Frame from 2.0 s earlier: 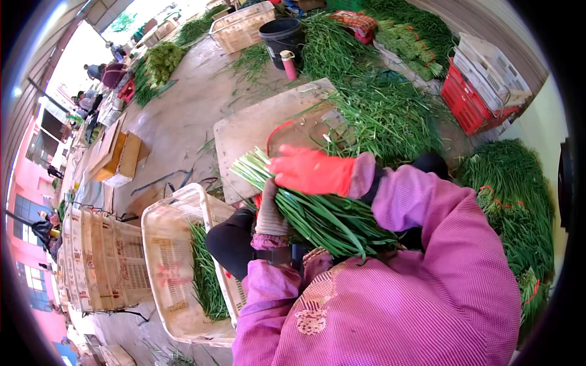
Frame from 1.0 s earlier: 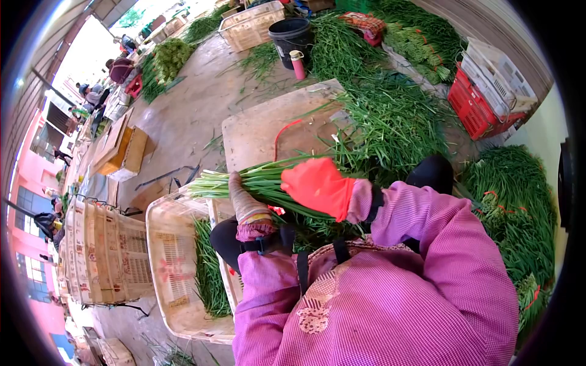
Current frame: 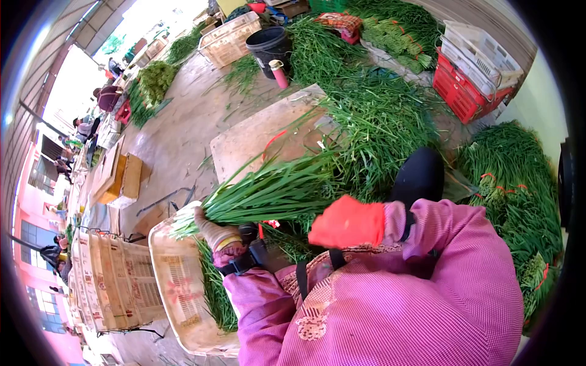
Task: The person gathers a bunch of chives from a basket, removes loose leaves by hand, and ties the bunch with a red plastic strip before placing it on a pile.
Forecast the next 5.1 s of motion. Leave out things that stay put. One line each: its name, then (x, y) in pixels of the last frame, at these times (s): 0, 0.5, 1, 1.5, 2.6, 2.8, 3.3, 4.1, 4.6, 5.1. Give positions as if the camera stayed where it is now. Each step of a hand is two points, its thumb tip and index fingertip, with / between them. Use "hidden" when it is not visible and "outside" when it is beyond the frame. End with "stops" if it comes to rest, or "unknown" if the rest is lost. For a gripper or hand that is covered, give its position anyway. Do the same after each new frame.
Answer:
bunch of green chives: (256, 197) (227, 187) (226, 181) (223, 180) (228, 186) (232, 191) (231, 195) (204, 191) (214, 188) (214, 188)
loose chive leaf: hidden hidden hidden hidden (289, 206) (293, 209) (311, 201) hidden hidden hidden
left hand: (194, 205)/(208, 194) (163, 210)/(173, 196) (159, 207)/(169, 194) (163, 201)/(171, 191) (172, 183)/(186, 173) (170, 185)/(183, 175) (171, 187)/(182, 179) (144, 213)/(150, 202) (157, 197)/(169, 184) (165, 192)/(176, 180)
right hand: (316, 240)/(325, 232) (342, 208)/(347, 203) (307, 191)/(307, 174) (307, 157)/(300, 159) (315, 209)/(323, 216) (322, 214)/(338, 215) (355, 203)/(372, 198) (329, 84)/(329, 69) (245, 197)/(253, 184) (253, 203)/(261, 199)

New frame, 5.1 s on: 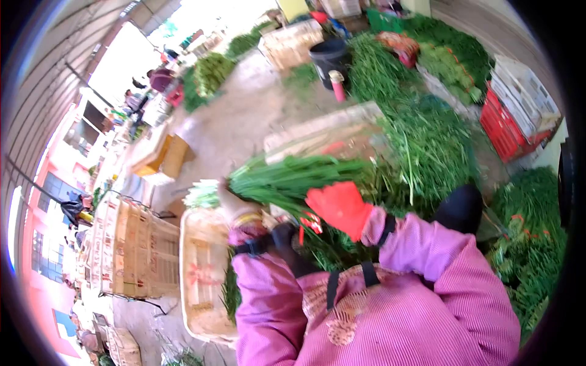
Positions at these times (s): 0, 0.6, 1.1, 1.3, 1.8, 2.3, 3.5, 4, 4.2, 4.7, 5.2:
bunch of green chives: (273, 181) (273, 187) (275, 187) (280, 186) (279, 190) (277, 192) (218, 184) (189, 189) (187, 196) (194, 221) (233, 222)
single chive stalk: hidden hidden hidden hidden hidden hidden hidden hidden hidden (347, 195) (333, 122)
left hand: (223, 174)/(236, 166) (220, 178)/(236, 169) (222, 177)/(236, 169) (227, 179)/(239, 168) (231, 180)/(245, 175) (237, 177)/(248, 176) (167, 177)/(171, 171) (149, 162)/(148, 164) (161, 182)/(153, 181) (155, 216)/(167, 207) (180, 213)/(200, 196)
right hand: (310, 201)/(318, 200) (323, 197)/(321, 196) (312, 210)/(321, 205) (314, 209)/(321, 207) (318, 213)/(325, 209) (318, 219)/(315, 226) (428, 134)/(425, 110) (345, 227)/(350, 234) (321, 245)/(320, 239) (339, 166)/(338, 178) (333, 123)/(317, 124)

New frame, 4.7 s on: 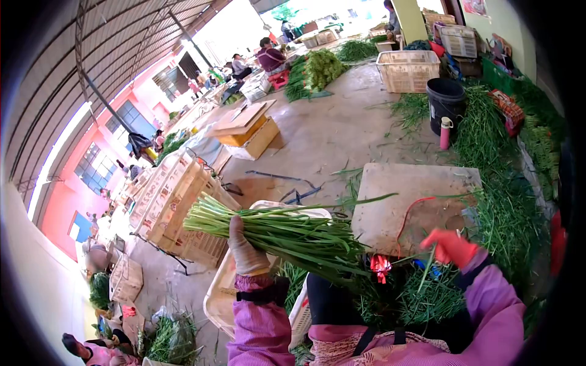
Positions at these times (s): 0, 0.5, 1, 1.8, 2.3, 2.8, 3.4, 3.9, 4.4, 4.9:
bunch of green chives: (275, 234) (319, 258) (384, 270) (397, 278) (394, 281) (386, 282) (395, 280) stops
single chive stalk: (428, 266) (454, 195) (429, 222) hidden hidden hidden hidden hidden hidden hidden
left hand: (235, 215)/(250, 206) (268, 230)/(295, 216) (354, 227)/(372, 217) (377, 232)/(395, 226) (380, 243)/(393, 233) (373, 250)/(392, 241) (374, 246)/(390, 234) (380, 245)/(398, 234) (381, 253)/(401, 238) (393, 245)/(405, 231)
right hand: (434, 235)/(427, 246) (454, 197)/(438, 190) (422, 225)/(410, 201) (407, 233)/(389, 217) (402, 216)/(388, 205) (469, 179)/(469, 167) (393, 224)/(394, 227) (399, 226)/(402, 222) (440, 198)/(446, 197) (394, 227)/(403, 208)

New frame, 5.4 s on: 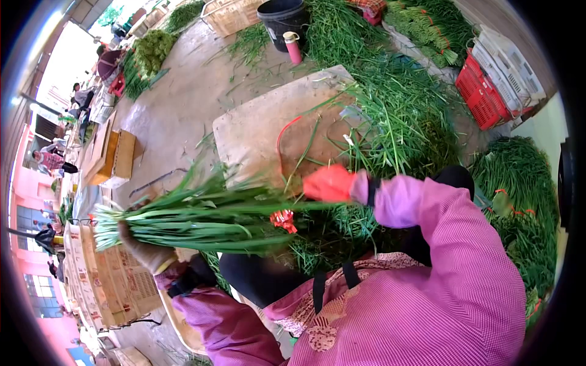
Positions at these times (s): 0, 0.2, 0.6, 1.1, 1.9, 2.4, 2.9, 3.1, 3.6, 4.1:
bunch of green chives: (188, 224) (169, 211) (139, 180) (212, 103) (261, 152) (263, 153) stops
red plastic strip: (279, 139) (279, 139) (279, 139) (280, 98) (298, 143) stops
left hand: (119, 220)/(131, 204) (96, 213)/(107, 197) (113, 159)/(110, 156) (204, 128)/(191, 105) (297, 143)/(287, 119) (302, 153)/(287, 122) (303, 153)/(290, 128) stops
right hand: (311, 195)/(314, 191) (303, 167)/(308, 160) (277, 185)/(295, 182) (307, 140)/(307, 139) (309, 142)/(306, 136) (313, 105)/(313, 96) (299, 122)/(301, 119) (299, 124)/(301, 122) (303, 115)/(303, 111) (301, 114)/(304, 113)

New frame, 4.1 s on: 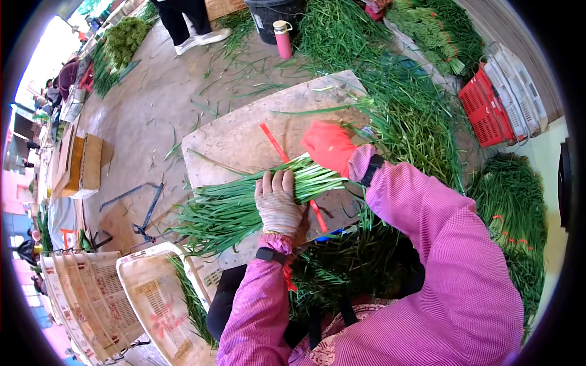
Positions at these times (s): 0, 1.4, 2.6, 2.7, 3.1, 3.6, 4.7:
right hand: (304, 141)/(307, 140) (312, 145)/(313, 145) (329, 111)/(325, 116) (313, 122)/(313, 127) (281, 172)/(291, 166) (377, 99)/(368, 99) (338, 162)/(356, 171)

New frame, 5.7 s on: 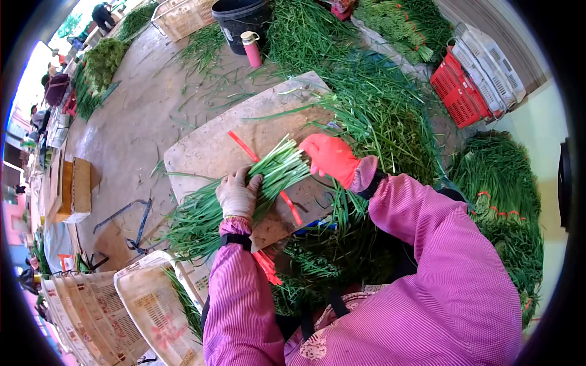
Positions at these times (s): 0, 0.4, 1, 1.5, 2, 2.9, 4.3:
left hand: (259, 174)/(248, 166) (251, 164)/(244, 166) (245, 162)/(241, 167) (177, 247)/(163, 233) (223, 356)/(218, 352) (237, 354)/(240, 350) (367, 328)/(362, 303)
right hand: (304, 144)/(301, 148) (292, 152)/(295, 153) (267, 149)/(271, 153) (301, 228)/(301, 221) (287, 286)/(284, 283) (296, 264)/(293, 258) (364, 317)/(346, 312)

